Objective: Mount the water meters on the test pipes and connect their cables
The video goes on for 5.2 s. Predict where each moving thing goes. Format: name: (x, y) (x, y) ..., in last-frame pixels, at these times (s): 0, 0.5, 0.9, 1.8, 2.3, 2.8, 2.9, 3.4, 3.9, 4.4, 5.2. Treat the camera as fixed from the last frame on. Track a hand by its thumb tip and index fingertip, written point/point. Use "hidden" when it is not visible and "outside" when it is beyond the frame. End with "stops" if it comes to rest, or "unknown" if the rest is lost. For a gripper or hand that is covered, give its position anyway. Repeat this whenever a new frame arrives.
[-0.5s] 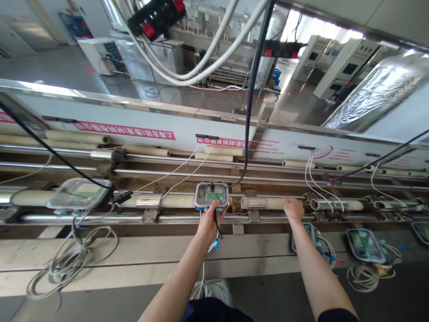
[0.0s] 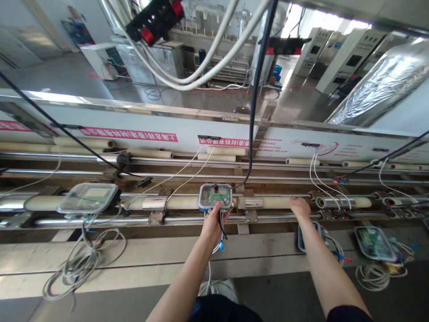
water meter with clear lid: (311, 236) (311, 236) (311, 236) (314, 197) (311, 191) (309, 193) (309, 193) (309, 193) (310, 194) stops
cream pipe with steel sleeve: (343, 203) (343, 203) (343, 203) (343, 203) (343, 203) (343, 203) (343, 203) (335, 199) (336, 199) (343, 196) (343, 196)
left hand: (220, 204)/(221, 204) (210, 220)/(212, 217) (227, 255)/(223, 248) (338, 248)/(334, 251) (320, 240)/(315, 242) (313, 200)/(317, 201) (313, 200)/(318, 201) (310, 201)/(315, 203) (311, 201)/(315, 201) (312, 204)/(315, 204) (387, 251)/(384, 253)
right hand: (290, 198)/(294, 203) (312, 215)/(314, 212) (333, 229)/(335, 232) (329, 197)/(324, 202) (325, 194)/(318, 199) (321, 199)/(316, 202) (322, 200)/(317, 202) (361, 195)/(364, 199) (359, 196)/(358, 200) (361, 206)/(361, 206) (378, 220)/(377, 228)

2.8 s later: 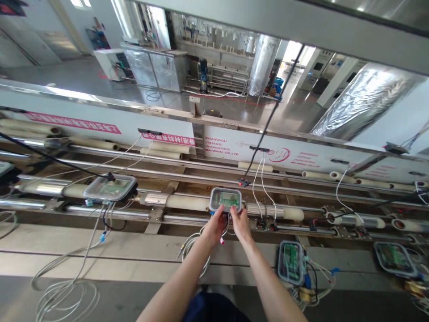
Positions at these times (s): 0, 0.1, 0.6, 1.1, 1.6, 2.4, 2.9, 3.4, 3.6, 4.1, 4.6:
water meter with clear lid: (292, 262) (292, 262) (292, 262) (292, 262) (292, 262) (293, 259) (312, 263) (340, 233) (337, 220) (321, 204) (317, 206)
left hand: (224, 208)/(229, 209) (225, 207)/(230, 208) (222, 208)/(225, 211) (223, 208)/(227, 209) (222, 212)/(227, 212) (296, 277)/(294, 280) (330, 291)/(326, 299) (361, 255)/(346, 254) (348, 231)/(337, 233) (320, 209)/(316, 210) (315, 211)/(313, 212)
right hand: (232, 207)/(234, 211) (234, 208)/(235, 211) (295, 208)/(301, 214) (295, 210)/(296, 215) (295, 221)/(297, 222) (302, 239)/(304, 249) (323, 254)/(325, 258) (358, 232)/(349, 231) (353, 219)/(343, 218) (334, 207)/(326, 208) (347, 212)/(341, 210)

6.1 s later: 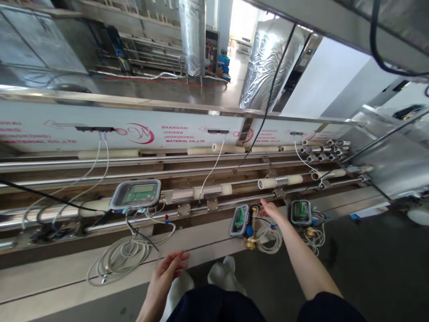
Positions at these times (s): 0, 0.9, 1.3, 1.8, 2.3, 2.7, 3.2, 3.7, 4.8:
water meter with clear lid: (240, 220) (253, 179) (250, 176) (248, 179) (247, 179) (246, 179) (248, 179) (246, 176) (246, 176)
water meter with clear lid: (301, 212) (301, 212) (301, 212) (301, 212) (301, 212) (301, 212) (301, 212) (301, 212) (312, 175)
left hand: (185, 254)/(185, 252) (241, 240)/(241, 241) (255, 217)/(252, 216) (251, 186)/(252, 188) (253, 182)/(256, 182) (253, 183)/(254, 184) (253, 187)/(253, 187) (269, 220)/(264, 220) (325, 183)/(323, 187)
right hand: (258, 199)/(259, 208) (263, 178)/(262, 181) (260, 176)/(259, 178) (258, 180)/(255, 181) (260, 180)/(259, 183) (294, 172)/(299, 173) (295, 180)/(295, 180) unknown

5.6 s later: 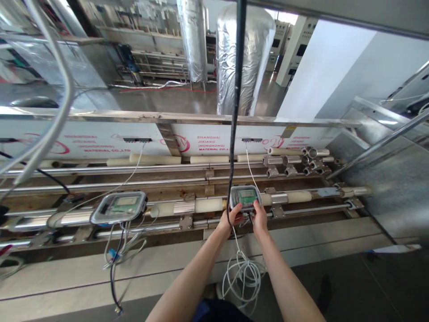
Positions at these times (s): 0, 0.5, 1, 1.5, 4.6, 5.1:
water meter with clear lid: (245, 198) (241, 197) (237, 194) stops
coiled white meter cable: (243, 279) (241, 277) (251, 255) (255, 270) (243, 271) (243, 271)
left hand: (241, 204)/(241, 206) (237, 204)/(237, 205) (231, 203)/(232, 201) (232, 202)/(231, 203) unknown
right hand: (256, 201)/(253, 199) (253, 201)/(250, 201) (339, 205)/(334, 207) (355, 190)/(343, 186) (419, 241)/(421, 248) (357, 295)/(366, 300)

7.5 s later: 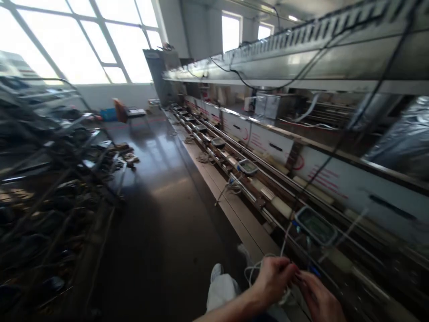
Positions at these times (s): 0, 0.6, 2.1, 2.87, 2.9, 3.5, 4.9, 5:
coiled white meter cable: (271, 284) (288, 280) (285, 285) (290, 287) (290, 288) (289, 289) (283, 283) (281, 280)
black and red terminal connector on cable: hidden hidden hidden hidden hidden hidden (273, 260) (273, 269)
left hand: (297, 268)/(299, 283) (308, 280)/(307, 272) (310, 265)/(302, 270) (315, 269)/(307, 275) (315, 269)/(308, 275) (314, 273)/(308, 269) (264, 267)/(276, 247) (265, 272)/(276, 249)
right hand: (301, 286)/(296, 277) (311, 266)/(305, 268) (315, 273)/(308, 276) (318, 278)/(310, 281) (318, 278)/(311, 280) (319, 282)/(312, 287) (310, 289)/(306, 294) (306, 287)/(303, 293)

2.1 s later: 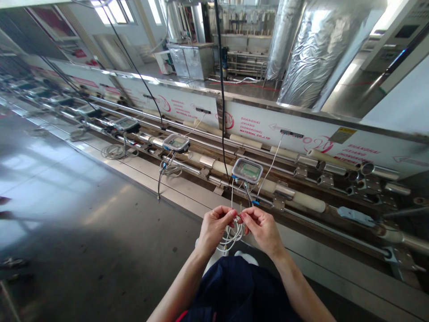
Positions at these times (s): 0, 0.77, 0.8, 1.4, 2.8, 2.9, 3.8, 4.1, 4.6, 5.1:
coiled white meter cable: (231, 233) (236, 233) (236, 233) (236, 233) (231, 230) (229, 229) (226, 235) (226, 239) (229, 242) (227, 245)
black and red terminal connector on cable: hidden hidden hidden hidden (221, 219) (221, 227) (222, 230) (223, 225) stops
left hand: (238, 211)/(235, 217) (241, 212)/(238, 220) (241, 212)/(239, 220) (243, 214)/(240, 214) (216, 229)/(220, 208) (216, 233)/(219, 210) (224, 236)/(217, 220) (221, 227)/(218, 221) (227, 228)/(220, 224) (225, 229)/(218, 227)
right hand: (242, 215)/(240, 219) (244, 218)/(242, 221) (245, 218)/(243, 221) (247, 219)/(245, 224) (245, 226)/(244, 231) (241, 227)/(241, 232) (236, 229)/(231, 230) (233, 227)/(229, 225) (236, 228)/(232, 229) (233, 230)/(230, 234)

